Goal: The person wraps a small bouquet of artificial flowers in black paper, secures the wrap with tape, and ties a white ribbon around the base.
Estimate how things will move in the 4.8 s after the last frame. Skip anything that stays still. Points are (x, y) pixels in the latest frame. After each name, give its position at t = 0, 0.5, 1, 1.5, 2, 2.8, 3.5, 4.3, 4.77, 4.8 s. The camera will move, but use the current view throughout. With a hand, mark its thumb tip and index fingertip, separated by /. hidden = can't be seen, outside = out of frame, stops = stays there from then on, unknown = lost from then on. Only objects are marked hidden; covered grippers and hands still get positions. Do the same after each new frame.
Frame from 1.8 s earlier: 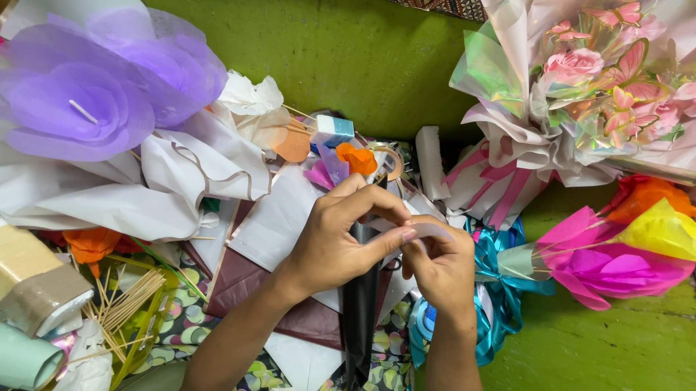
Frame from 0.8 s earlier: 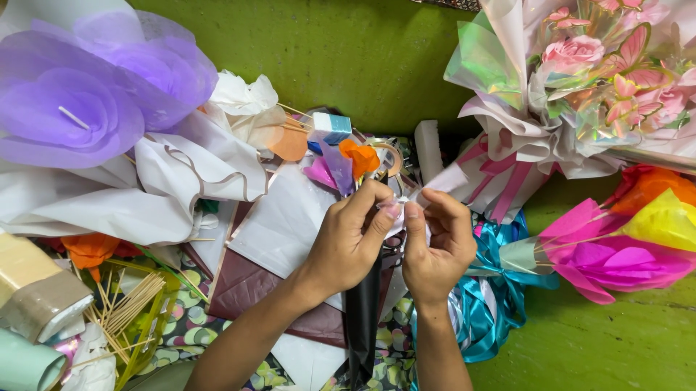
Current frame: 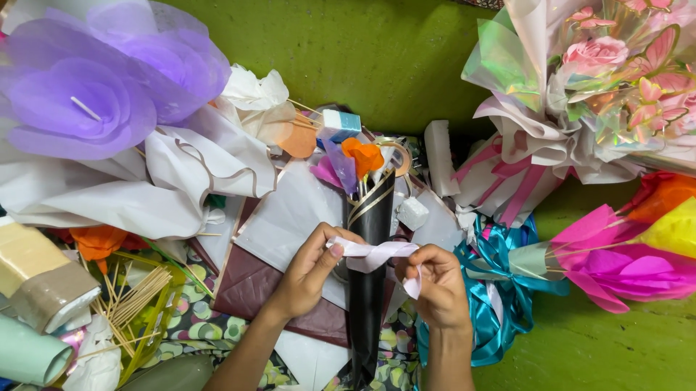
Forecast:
white satin ribbon: (375, 254) (364, 262) (363, 265) (369, 267) (375, 274) (368, 275) (379, 276) (372, 274) (367, 278) (366, 278)
small bouquet in black paper: (368, 244) (367, 247) (372, 248) (372, 246) (378, 257) (364, 253) (379, 252) (373, 250) stops
left hand: (340, 244)/(353, 248) (270, 225)/(272, 237) (349, 258)/(347, 244) (367, 263)/(354, 249) (351, 276)/(334, 289) (364, 278)/(354, 258) (361, 276)/(355, 285) (362, 271)/(352, 276) (351, 274)/(346, 281) (350, 274)/(343, 282)
right hand: (411, 277)/(412, 259) (472, 234)/(457, 246) (374, 264)/(392, 277) (382, 262)/(387, 280) (401, 254)/(419, 282) (378, 274)/(390, 291) (416, 263)/(410, 288) (376, 278)/(383, 279) (386, 278)/(387, 294) (386, 278)/(387, 295)

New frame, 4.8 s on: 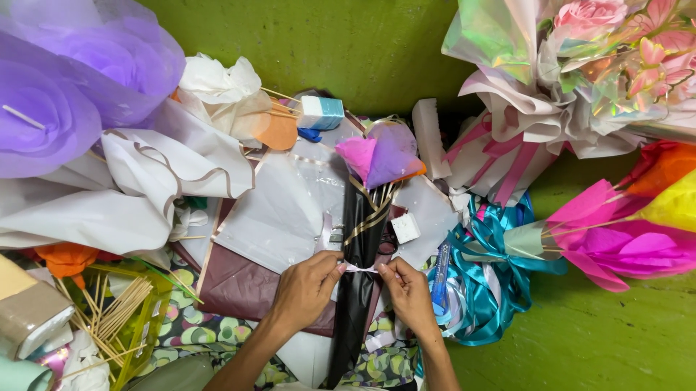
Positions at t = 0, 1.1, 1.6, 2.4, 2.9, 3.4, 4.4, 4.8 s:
white satin ribbon: (360, 268) (362, 277) (360, 282) (354, 276) (353, 275) (351, 274) (349, 280) (343, 278)
small bouquet in black paper: (362, 242) (364, 249) (363, 252) (348, 253) stops
left hand: (342, 265)/(337, 274) (355, 269)/(324, 285) (348, 267)/(327, 289) (347, 275)/(335, 294) (347, 276)/(338, 271) (357, 308)/(346, 263) (338, 268)/(338, 274) (336, 273)/(336, 277)
right hand: (380, 266)/(383, 283) (372, 275)/(405, 293) (397, 284)/(392, 302) (356, 282)/(352, 276) (370, 271)/(351, 287) (346, 283)/(345, 288) (343, 288)/(358, 276) (345, 285)/(343, 284)

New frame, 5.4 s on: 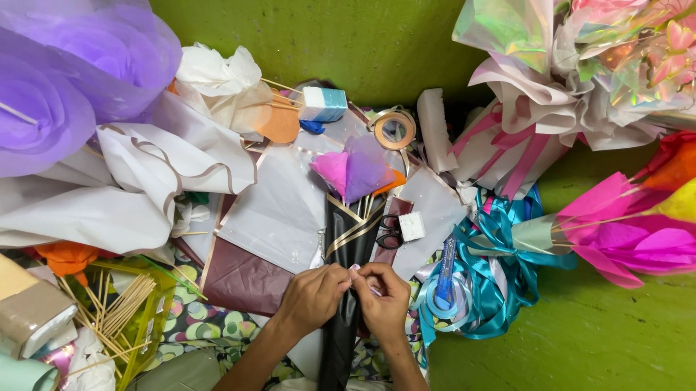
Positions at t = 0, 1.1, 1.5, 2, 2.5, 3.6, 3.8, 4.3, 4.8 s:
white satin ribbon: (353, 272) (355, 289) (349, 278) (351, 274) (356, 276) (356, 275) (354, 281) (343, 291) (345, 291)
left hand: (349, 283)/(346, 281) (344, 279)/(343, 280) (337, 275)/(338, 275) (316, 270)/(314, 273) (330, 272)/(330, 258) (326, 269)/(324, 273) (324, 270)/(319, 277) (310, 271)/(306, 275) (314, 269)/(313, 268)
right hand: (354, 272)/(358, 276) (342, 293)/(355, 295) (368, 274)/(360, 269) (393, 272)/(380, 276) (370, 285)/(379, 283) (380, 282)/(382, 285) (381, 293)/(380, 292) (369, 301)/(378, 305) (343, 322)/(355, 290)

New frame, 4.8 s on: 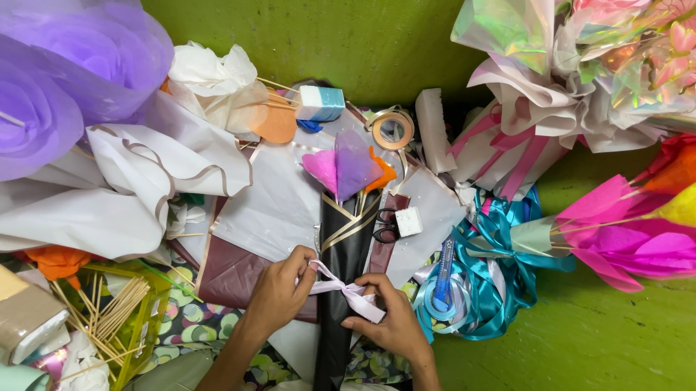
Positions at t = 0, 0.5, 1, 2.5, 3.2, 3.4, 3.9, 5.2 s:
left hand: (314, 267)/(313, 266) (309, 265)/(300, 273) (309, 265)/(304, 269) (307, 264)/(316, 261) (325, 244)/(323, 238) (317, 249)/(318, 245) (333, 282)/(342, 278) (337, 303)/(343, 280)
right hand: (343, 319)/(355, 288) (364, 293)/(357, 292) (369, 285)/(362, 294) (372, 285)/(363, 295) (363, 297)/(355, 292) (362, 301)/(371, 280) (365, 300)/(364, 286) (356, 252)/(366, 256)

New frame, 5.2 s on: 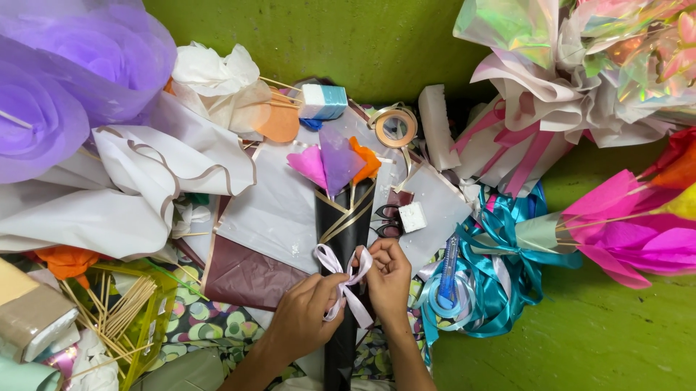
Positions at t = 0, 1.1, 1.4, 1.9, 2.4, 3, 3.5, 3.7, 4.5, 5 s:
left hand: (342, 302)/(348, 279) (342, 285)/(337, 284) (342, 285)/(337, 285) (341, 284)/(337, 283) (336, 290)/(342, 281) (333, 290)/(342, 280) (316, 282)/(325, 275) (310, 278)/(318, 272) (294, 279)/(300, 274) (295, 278)/(301, 274)
right hand: (360, 250)/(370, 255) (349, 278)/(357, 275) (344, 272)/(372, 261) (349, 284)/(346, 275) (349, 289)/(344, 276) (357, 298)/(350, 282) (387, 292)/(372, 292) (406, 260)/(396, 261) (442, 261)/(439, 258) (423, 315)/(441, 315)

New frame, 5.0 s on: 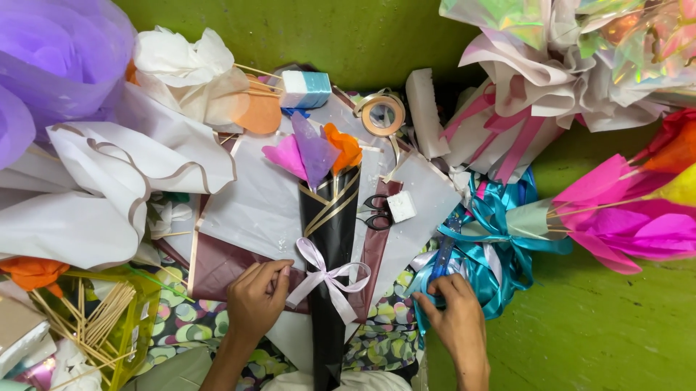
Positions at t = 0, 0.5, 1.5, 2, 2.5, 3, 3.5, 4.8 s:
white tape roll: hidden hidden (407, 229) (350, 258) (363, 281) (364, 275) (363, 273) (374, 270)
left hand: (284, 268)/(290, 263) (290, 269)/(291, 263) (284, 266)/(287, 258) (333, 272)/(359, 282) (336, 302)/(351, 315) (338, 300)/(344, 311) (338, 298)/(345, 308) (358, 289)/(373, 298)
right hand: (415, 298)/(433, 297) (403, 260)/(403, 258) (411, 256)/(412, 259) (357, 301)/(353, 286) (394, 251)/(374, 265) (397, 248)/(380, 265) (396, 244)/(379, 264) (401, 240)/(382, 256)

